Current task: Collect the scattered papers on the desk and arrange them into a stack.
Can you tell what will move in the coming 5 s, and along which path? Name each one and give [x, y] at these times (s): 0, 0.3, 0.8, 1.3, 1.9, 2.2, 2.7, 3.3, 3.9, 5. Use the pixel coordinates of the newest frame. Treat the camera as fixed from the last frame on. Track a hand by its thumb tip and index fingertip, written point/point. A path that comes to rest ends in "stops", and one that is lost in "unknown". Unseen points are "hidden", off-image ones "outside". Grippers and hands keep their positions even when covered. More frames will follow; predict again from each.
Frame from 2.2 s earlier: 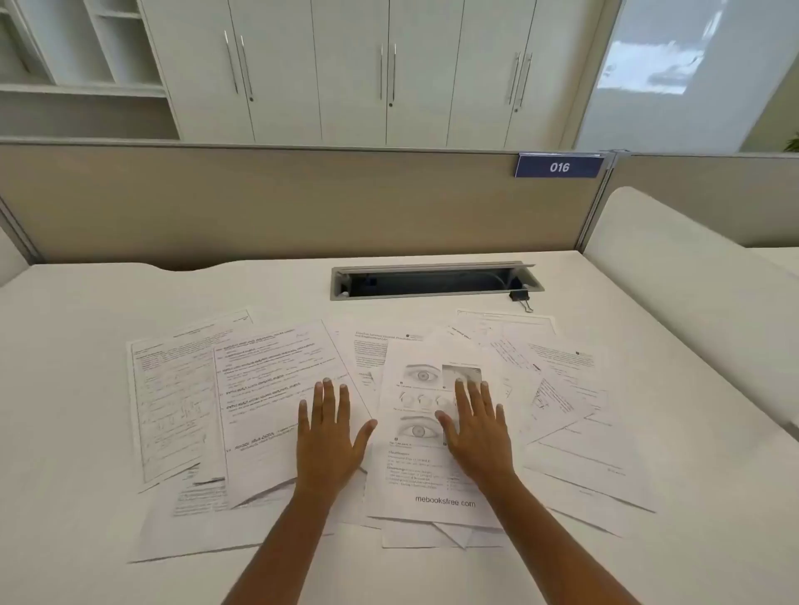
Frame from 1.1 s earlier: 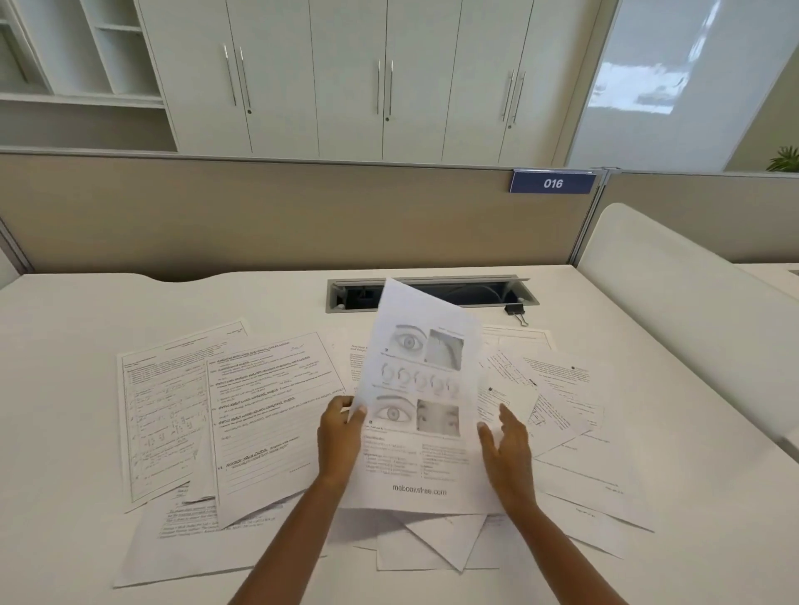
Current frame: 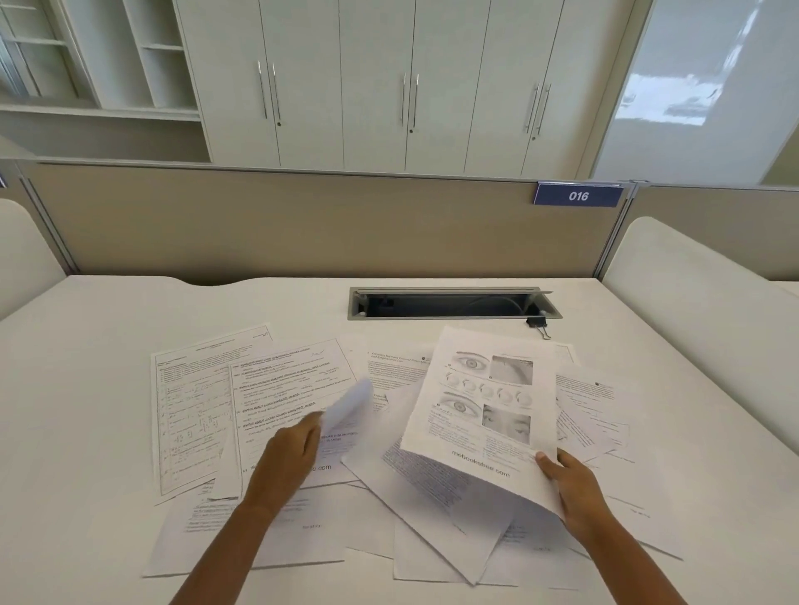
sheet with eye diagrams: [487, 412] [458, 443] hidden hidden hidden hidden hidden hidden hidden hidden
lined question worksheet: [293, 405] [385, 372] [426, 433] [424, 436] [424, 429] [435, 448] hidden hidden hidden hidden
two-column pages with face photo: hidden [289, 414] [289, 414] [306, 408] [298, 322] [373, 312] [428, 391] [442, 364] [523, 405] hidden
printed sheet with boxed paragraph: [437, 493] [437, 493] [437, 493] [437, 493] [437, 493] [437, 493] [437, 493] [437, 493] [437, 493] [460, 408]
left hand: [317, 419]/[323, 407] [383, 459]/[408, 428] [405, 450]/[395, 428] [295, 432]/[226, 418] [254, 335]/[255, 339] [312, 333]/[318, 334] [374, 408]/[374, 387] [393, 378]/[375, 346] [407, 460]/[372, 424] [375, 418]/[366, 408]
right hand: [536, 457]/[533, 448] [501, 464]/[492, 457] [483, 472]/[482, 459] [482, 473]/[483, 463] [489, 468]/[486, 452] [490, 460]/[486, 444] [519, 409]/[485, 415] [486, 403]/[483, 386] [570, 426]/[570, 414] [513, 428]/[507, 425]

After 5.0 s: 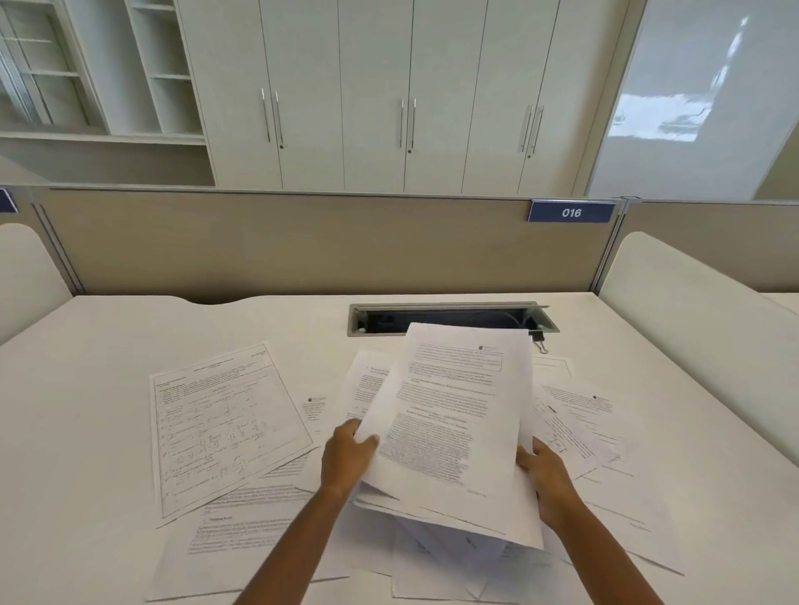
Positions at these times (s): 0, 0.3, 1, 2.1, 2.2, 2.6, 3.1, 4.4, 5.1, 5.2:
printed sheet with boxed paragraph: [447, 418] [447, 418] [434, 393] [425, 451] [424, 453] hidden hidden hidden hidden hidden
bordered handwritten worksheet: [227, 427] [227, 427] [227, 427] [207, 431] [205, 432] [388, 428] [407, 448] [408, 446] hidden hidden
sheet of dense printed paragraphs: [250, 511] [250, 511] [250, 511] [250, 511] [250, 511] [250, 511] [250, 511] [270, 337] [393, 422] [400, 426]
left hand: [374, 433]/[364, 423] [376, 406]/[367, 411] [409, 407]/[381, 377] [279, 446]/[288, 403] [272, 455]/[282, 406] [404, 506]/[433, 484] [335, 441]/[320, 420] [228, 312]/[221, 309] [355, 400]/[339, 403] [356, 408]/[353, 405]
right hand: [510, 441]/[505, 439] [515, 438]/[504, 434] [481, 419]/[498, 388] [491, 460]/[487, 446] [490, 461]/[486, 448] [482, 461]/[471, 460] [464, 485]/[483, 462] [468, 481]/[473, 461] [473, 453]/[472, 435] [471, 445]/[467, 433]

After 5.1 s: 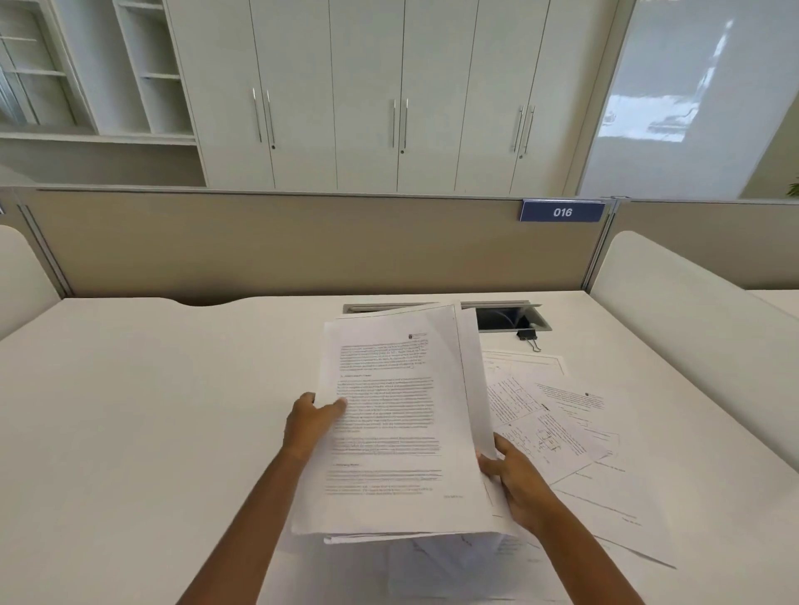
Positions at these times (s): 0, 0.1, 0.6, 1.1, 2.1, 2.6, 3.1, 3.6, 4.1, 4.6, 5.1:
sheet of dense printed paragraphs: [387, 422] [394, 426] [409, 373] [365, 362] [292, 403] hidden hidden hidden hidden hidden hidden
math problem sheets: [539, 424] [539, 424] [539, 424] [539, 424] [466, 371] [380, 418] [403, 417] [416, 376] [416, 372] [418, 374] [472, 410]
left hand: [349, 401]/[333, 404] [351, 408]/[347, 405] [377, 375]/[358, 351] [327, 365]/[323, 371] [270, 412]/[261, 407] [326, 447]/[333, 454] [320, 368]/[358, 394] [366, 341]/[369, 324] [376, 372]/[366, 352] [383, 400]/[372, 377] [370, 440]/[360, 421]
right hand: [467, 452]/[466, 433] [465, 444]/[461, 431] [478, 396]/[466, 379] [416, 499]/[456, 433] [461, 412]/[448, 387] [411, 510]/[397, 481] [453, 441]/[447, 425] [460, 379]/[475, 351] [462, 375]/[468, 368] [473, 420]/[462, 407] [522, 449]/[515, 444]

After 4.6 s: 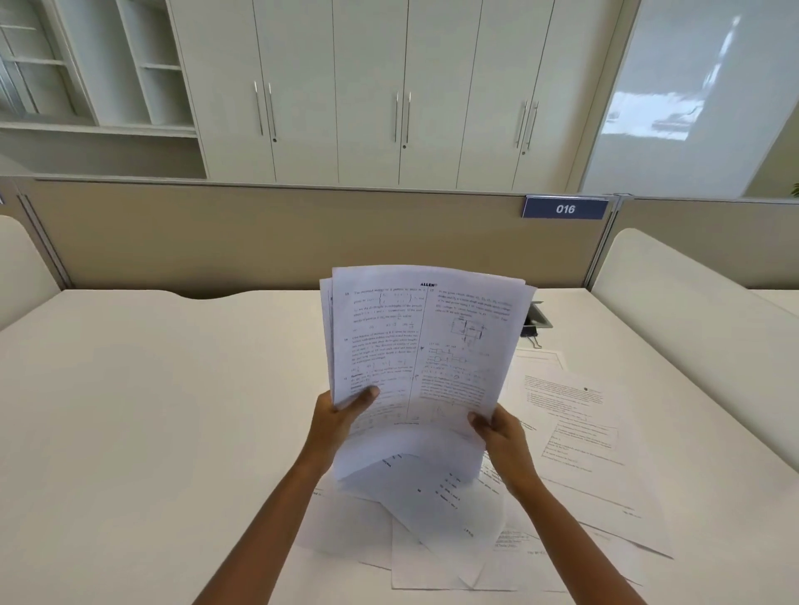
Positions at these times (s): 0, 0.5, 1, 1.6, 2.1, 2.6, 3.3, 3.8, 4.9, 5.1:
math problem sheets: [421, 368] [473, 406] [475, 424] [474, 425] [459, 424] [458, 427] [458, 430] [486, 430] hidden hidden
multiple-choice question sheets: hidden hidden hidden hidden [367, 413] [364, 411] [347, 382] [393, 345] [428, 368] [431, 365]
left hand: [383, 394]/[373, 371] [370, 434]/[360, 415] [365, 443]/[370, 439] [379, 432]/[382, 440] [318, 439]/[307, 433] [338, 449]/[301, 437] [297, 361]/[294, 347] [330, 354]/[326, 349] [390, 338]/[369, 309] [389, 341]/[379, 316]
right hand: [473, 415]/[462, 402] [521, 445]/[514, 440] [519, 463]/[517, 451] [517, 465]/[510, 451] [507, 460]/[501, 447] [504, 461]/[499, 448] [503, 462]/[500, 447] [498, 461]/[489, 446] [487, 355]/[502, 340] [481, 366]/[507, 341]

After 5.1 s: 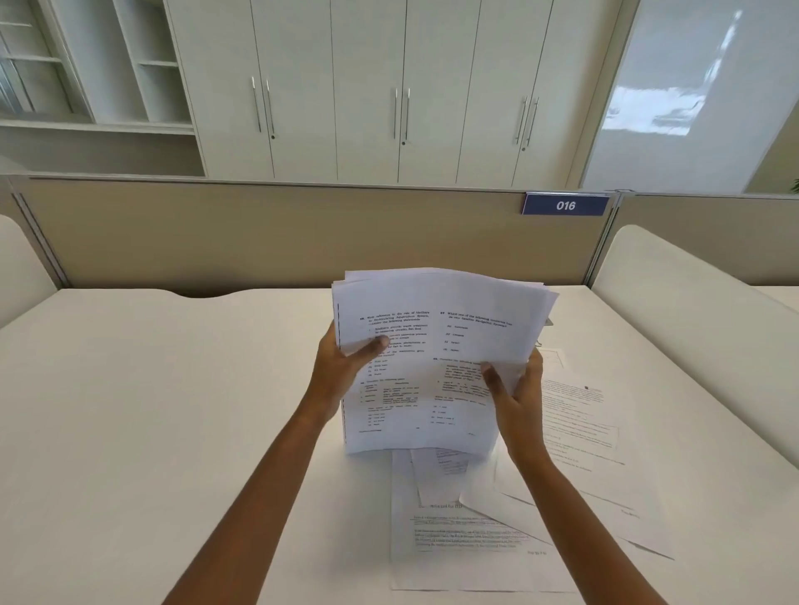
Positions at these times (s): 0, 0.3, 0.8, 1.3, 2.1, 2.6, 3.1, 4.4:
multiple-choice question sheets: [431, 364] [431, 362] [412, 359] [374, 391] [369, 414] [360, 449] hidden hidden
printed form with signature lines: [581, 452] [581, 452] [581, 452] [581, 452] [560, 447] [439, 445] [424, 444] [381, 376]
left hand: [388, 341]/[377, 315] [385, 375]/[377, 356] [377, 372]/[368, 375] [344, 406]/[344, 404] [336, 428]/[334, 424] [365, 422]/[378, 432] [368, 439]/[368, 428] [343, 377]/[343, 375]
right hand: [480, 365]/[507, 339] [487, 386]/[484, 368] [474, 440]/[510, 414] [474, 454]/[517, 418] [502, 428]/[508, 394] [377, 453]/[379, 426] [476, 422]/[495, 400] [492, 458]/[549, 445]

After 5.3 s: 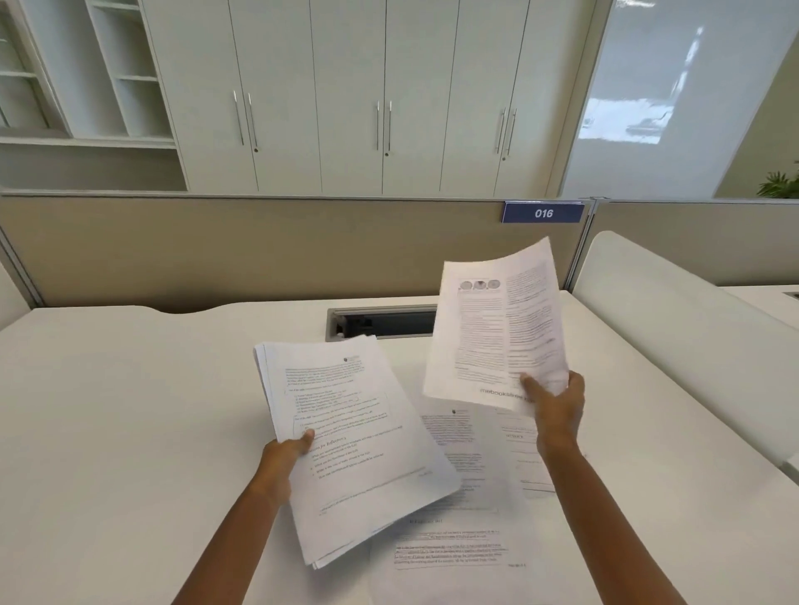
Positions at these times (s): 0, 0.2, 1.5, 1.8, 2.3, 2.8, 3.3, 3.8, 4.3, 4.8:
printed form with signature lines: [356, 439] [367, 461] hidden hidden hidden hidden hidden hidden hidden hidden
sheet with three round illustrations: [497, 331] [433, 372] [349, 424] [354, 423] [375, 494] hidden hidden hidden hidden hidden
printed text sheet with corner logo: [464, 505] [464, 505] [467, 475] [487, 395] [424, 394] [398, 430] [389, 379] [386, 380] [381, 374] [389, 381]
left hand: [316, 433]/[313, 432] [333, 443]/[332, 445] [316, 451]/[315, 449] [320, 453]/[322, 449] [353, 453]/[362, 441] [351, 451]/[367, 451] [349, 358]/[354, 339] [370, 407]/[356, 397] [325, 277]/[306, 239] [339, 353]/[346, 336]
right hand: [523, 375]/[547, 370] [464, 416]/[486, 399] [490, 471]/[501, 454] [539, 381]/[542, 371] [486, 389]/[493, 381] [444, 432]/[439, 423] [446, 384]/[463, 359] [450, 394]/[453, 381] [444, 380]/[463, 347] [445, 389]/[457, 359]

